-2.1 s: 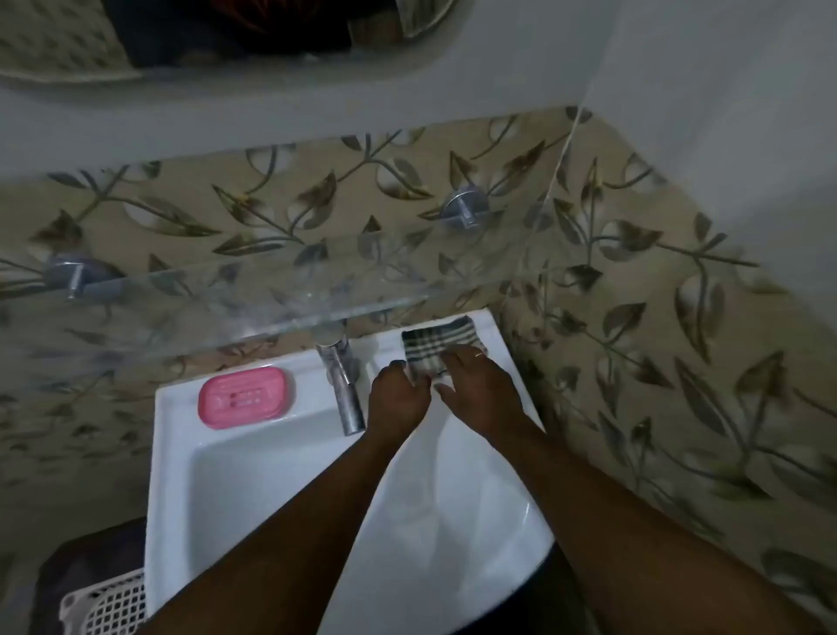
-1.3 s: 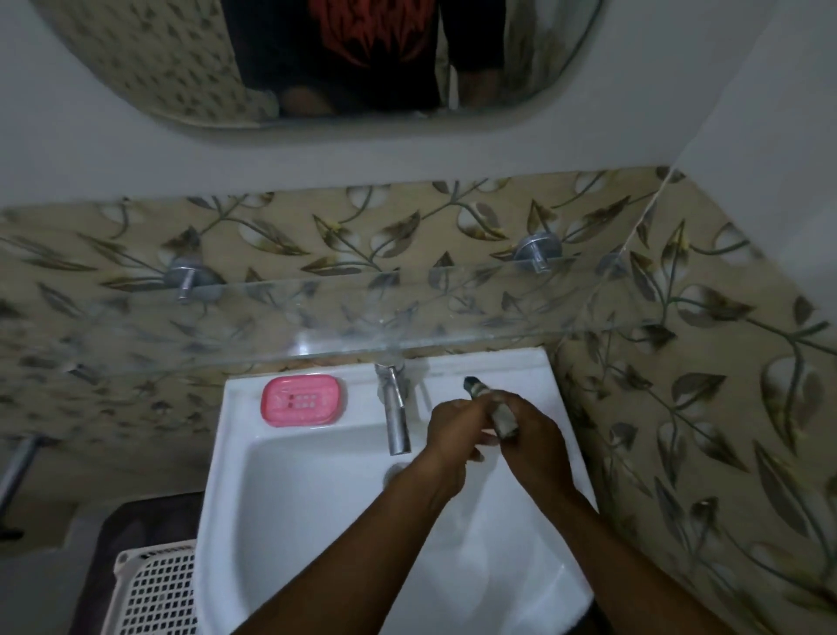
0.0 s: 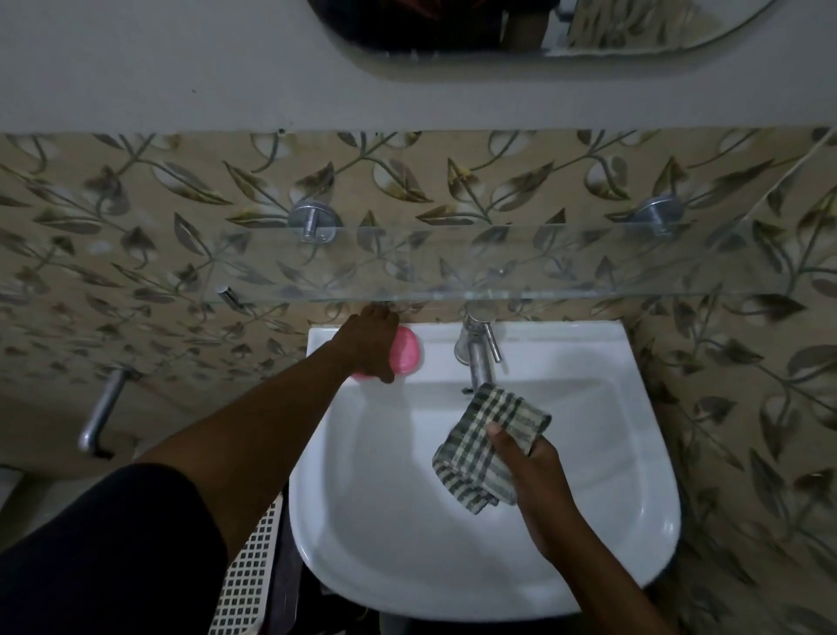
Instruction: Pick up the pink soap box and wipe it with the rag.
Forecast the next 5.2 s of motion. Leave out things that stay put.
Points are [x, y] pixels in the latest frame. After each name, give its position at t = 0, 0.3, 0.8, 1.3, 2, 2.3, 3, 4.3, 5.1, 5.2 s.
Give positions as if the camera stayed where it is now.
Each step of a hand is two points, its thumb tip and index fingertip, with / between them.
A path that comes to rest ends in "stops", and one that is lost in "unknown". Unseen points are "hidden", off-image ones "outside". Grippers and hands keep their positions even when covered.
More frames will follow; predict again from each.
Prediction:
pink plastic soap box: [400, 351] [410, 342] [432, 415] [436, 445] [452, 452] [445, 457] [446, 461] [452, 448] [448, 430] [452, 425]
green and white checkered rag: [488, 446] [489, 434] [481, 425] [510, 408] [482, 420] [475, 445] [466, 453] [466, 479] [457, 481] [461, 519]
left hand: [392, 384]/[392, 321] [412, 376]/[397, 315] [427, 375]/[414, 372] [393, 404]/[442, 391] [408, 380]/[462, 377] [406, 380]/[465, 376] [413, 384]/[464, 374] [420, 383]/[479, 386] [437, 366]/[495, 396] [426, 354]/[479, 377]
right hand: [488, 426]/[481, 423] [489, 414]/[482, 413] [466, 383]/[454, 387] [495, 387]/[507, 378] [461, 415]/[478, 399] [461, 436]/[470, 414] [454, 435]/[464, 419] [454, 475]/[452, 458] [452, 463]/[450, 446] [452, 497]/[443, 466]

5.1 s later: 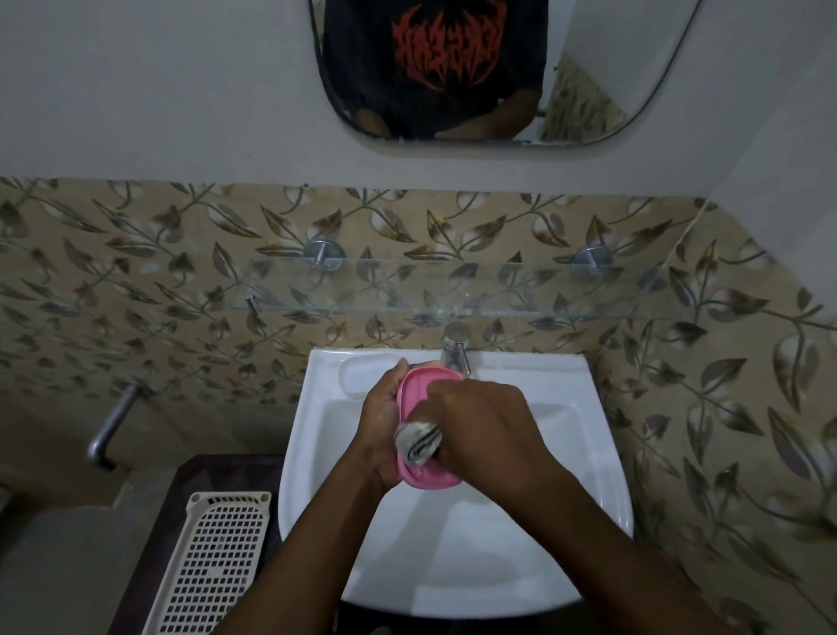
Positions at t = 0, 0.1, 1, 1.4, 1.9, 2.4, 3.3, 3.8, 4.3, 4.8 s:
pink plastic soap box: [416, 408] [420, 407] [413, 384] [424, 393] [430, 407] [431, 402] [444, 421] [444, 420] [429, 404] [447, 385]
green and white checkered rag: [418, 443] [420, 472] [415, 417] [453, 421] [462, 443] [458, 425] [456, 385] [462, 384] [512, 478] [522, 447]
left hand: [411, 360]/[455, 385] [403, 351]/[444, 372] [402, 354]/[443, 366] [392, 337]/[423, 341] [407, 347]/[419, 361] [404, 351]/[430, 350] [419, 360]/[451, 363] [415, 361]/[447, 362] [429, 358]/[432, 348] [454, 375]/[438, 356]
right hand: [415, 427]/[415, 417] [413, 451]/[409, 432] [406, 426]/[413, 410] [442, 413]/[459, 412] [447, 436]/[464, 434] [449, 434]/[472, 421] [448, 386]/[474, 379] [444, 390]/[470, 382] [492, 427]/[475, 425] [497, 400]/[506, 396]

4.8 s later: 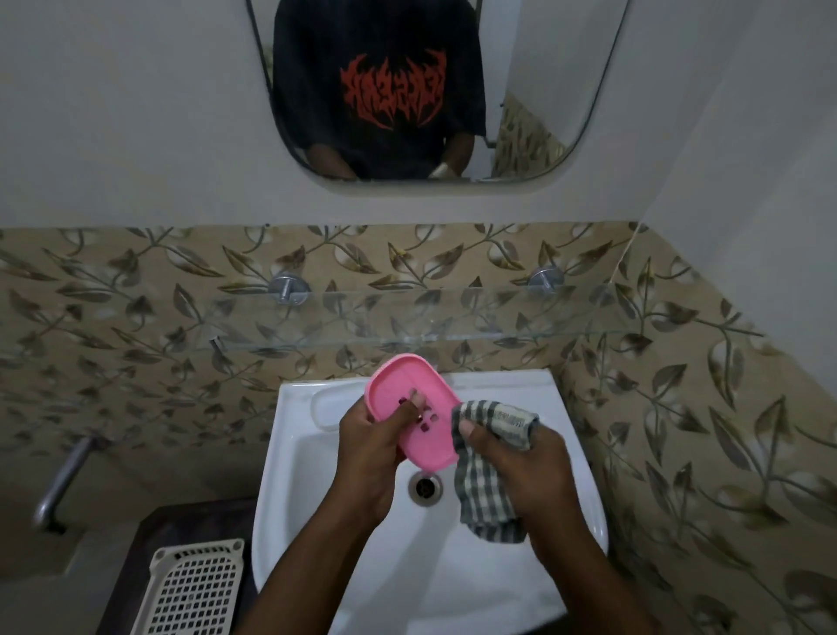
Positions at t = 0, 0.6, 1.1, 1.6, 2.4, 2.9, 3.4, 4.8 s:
pink plastic soap box: [416, 411] [419, 393] [420, 397] [464, 391] [447, 420] [428, 429] [443, 442] [431, 406]
green and white checkered rag: [490, 466] [446, 447] [492, 475] [466, 455] [488, 402] [455, 419] stops
left hand: [423, 401]/[406, 383] [422, 382]/[405, 372] [418, 388]/[408, 369] [417, 379]/[448, 401] [448, 422]/[440, 400] [453, 420]/[429, 390] [460, 431]/[450, 396] [466, 420]/[454, 391]
right hand: [464, 423]/[473, 418] [430, 423]/[459, 430] [473, 436]/[468, 421] [470, 422]/[467, 408] [475, 385]/[478, 374] [436, 414]/[442, 397] [448, 414]/[448, 396] [450, 417]/[446, 401]

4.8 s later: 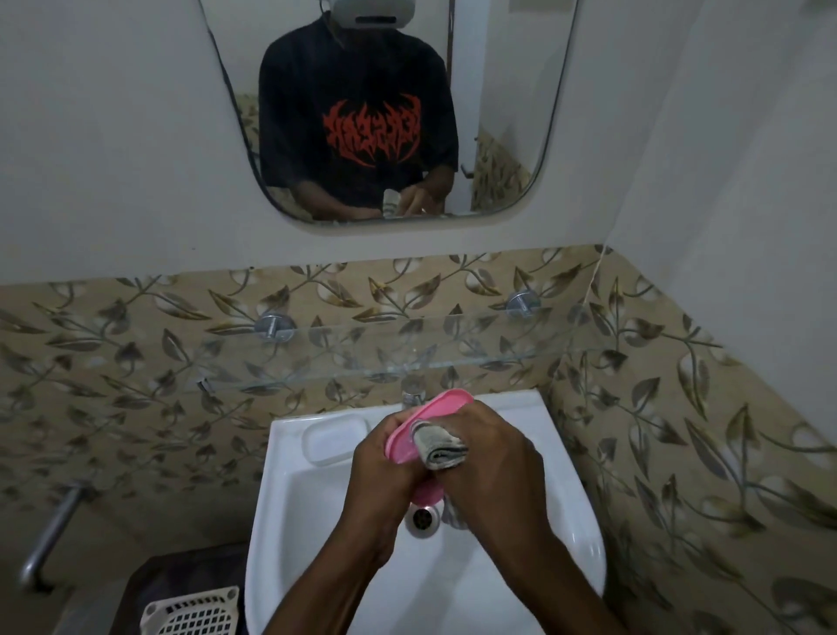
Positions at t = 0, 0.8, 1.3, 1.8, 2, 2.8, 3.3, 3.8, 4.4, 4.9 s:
pink plastic soap box: [413, 435] [414, 445] [433, 456] [409, 462] [426, 473] [412, 438] [424, 443] [435, 460] [421, 462] [431, 459]
green and white checkered rag: [441, 446] [452, 450] [477, 436] [440, 462] [465, 458] [460, 508] [462, 449] [468, 438] [445, 444] [470, 444]
left hand: [447, 446]/[435, 419] [443, 457]/[437, 423] [434, 464]/[428, 427] [433, 473]/[426, 442] [430, 480]/[425, 442] [419, 446]/[402, 428] [432, 446]/[421, 427] [448, 459]/[427, 434] [438, 464]/[432, 444] [442, 462]/[428, 440]
right hand: [433, 445]/[429, 429] [431, 444]/[444, 444] [461, 419]/[473, 425] [433, 454]/[450, 456] [449, 443]/[472, 456] [438, 465]/[449, 471] [451, 432]/[463, 442] [465, 422]/[473, 419] [436, 441]/[443, 425] [460, 430]/[470, 432]

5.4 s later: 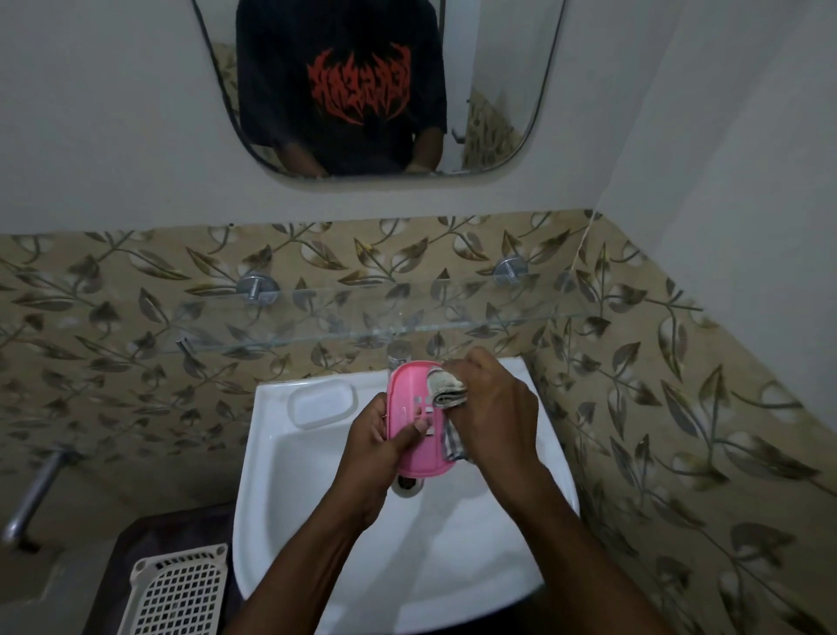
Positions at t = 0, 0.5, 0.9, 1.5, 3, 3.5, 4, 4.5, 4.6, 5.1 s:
pink plastic soap box: [418, 418] [418, 418] [403, 416] [401, 403] [411, 391] [423, 398] [416, 386] [403, 393] [415, 397] [427, 398]
green and white checkered rag: [447, 397] [467, 424] [463, 438] [423, 418] [485, 418] [481, 394] [435, 420] [456, 400] [473, 386] [488, 412]
left hand: [431, 420]/[418, 396] [427, 419]/[420, 394] [409, 426]/[411, 388] [419, 410]/[419, 401] [408, 403]/[411, 385] [409, 415]/[426, 396] [395, 416]/[417, 398] [384, 422]/[408, 391] [392, 423]/[415, 391] [421, 414]/[434, 400]
right hand: [438, 389]/[442, 378] [434, 393]/[445, 370] [444, 397]/[452, 398] [414, 404]/[415, 400] [462, 380]/[470, 375] [461, 378]/[476, 379] [414, 413]/[427, 407] [429, 390]/[451, 396] [450, 374]/[469, 389] [483, 361]/[456, 356]

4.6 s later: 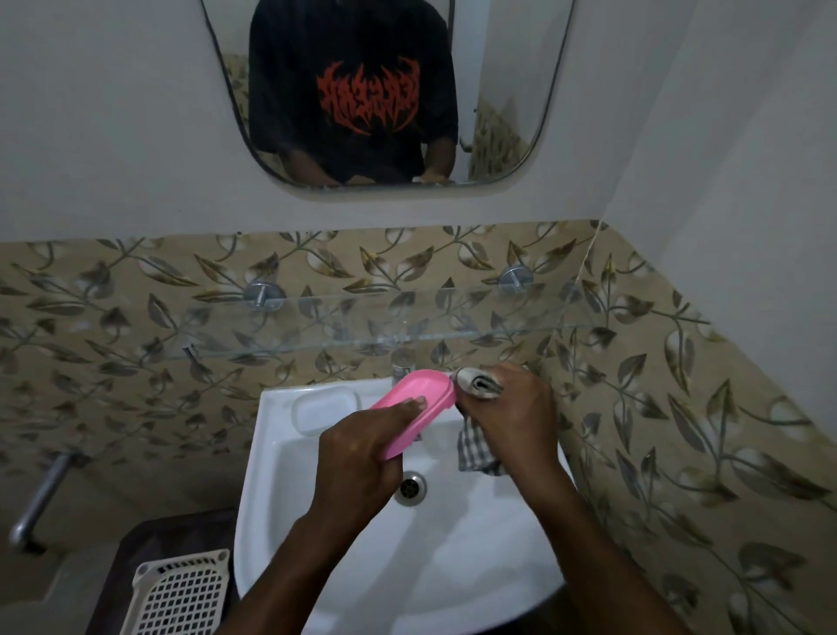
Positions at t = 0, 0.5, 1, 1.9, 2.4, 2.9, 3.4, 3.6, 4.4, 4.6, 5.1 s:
pink plastic soap box: [417, 407] [430, 408] [424, 409] [398, 402] [408, 414] [431, 410] [426, 400] [432, 397] [426, 397] [428, 412] [422, 423]
green and white checkered rag: [476, 397] [491, 423] [473, 426] [455, 437] [472, 426] [463, 468] [472, 445] [484, 430] [455, 444] [495, 422] [500, 439]
left hand: [394, 433]/[417, 400] [424, 424]/[437, 410] [415, 426]/[433, 394] [384, 444]/[421, 403] [387, 452]/[423, 413] [410, 429]/[430, 400] [435, 413]/[425, 384] [448, 410]/[438, 392] [412, 425]/[431, 400] [421, 426]/[429, 406] [420, 432]/[427, 417]
right hand: [453, 384]/[472, 399] [486, 371]/[460, 366] [443, 398]/[453, 385] [443, 421]/[441, 420] [449, 404]/[463, 412] [447, 417]/[441, 416] [467, 402]/[465, 397] [470, 394]/[481, 381] [432, 424]/[446, 421] [481, 377]/[487, 378] [476, 390]/[476, 379]

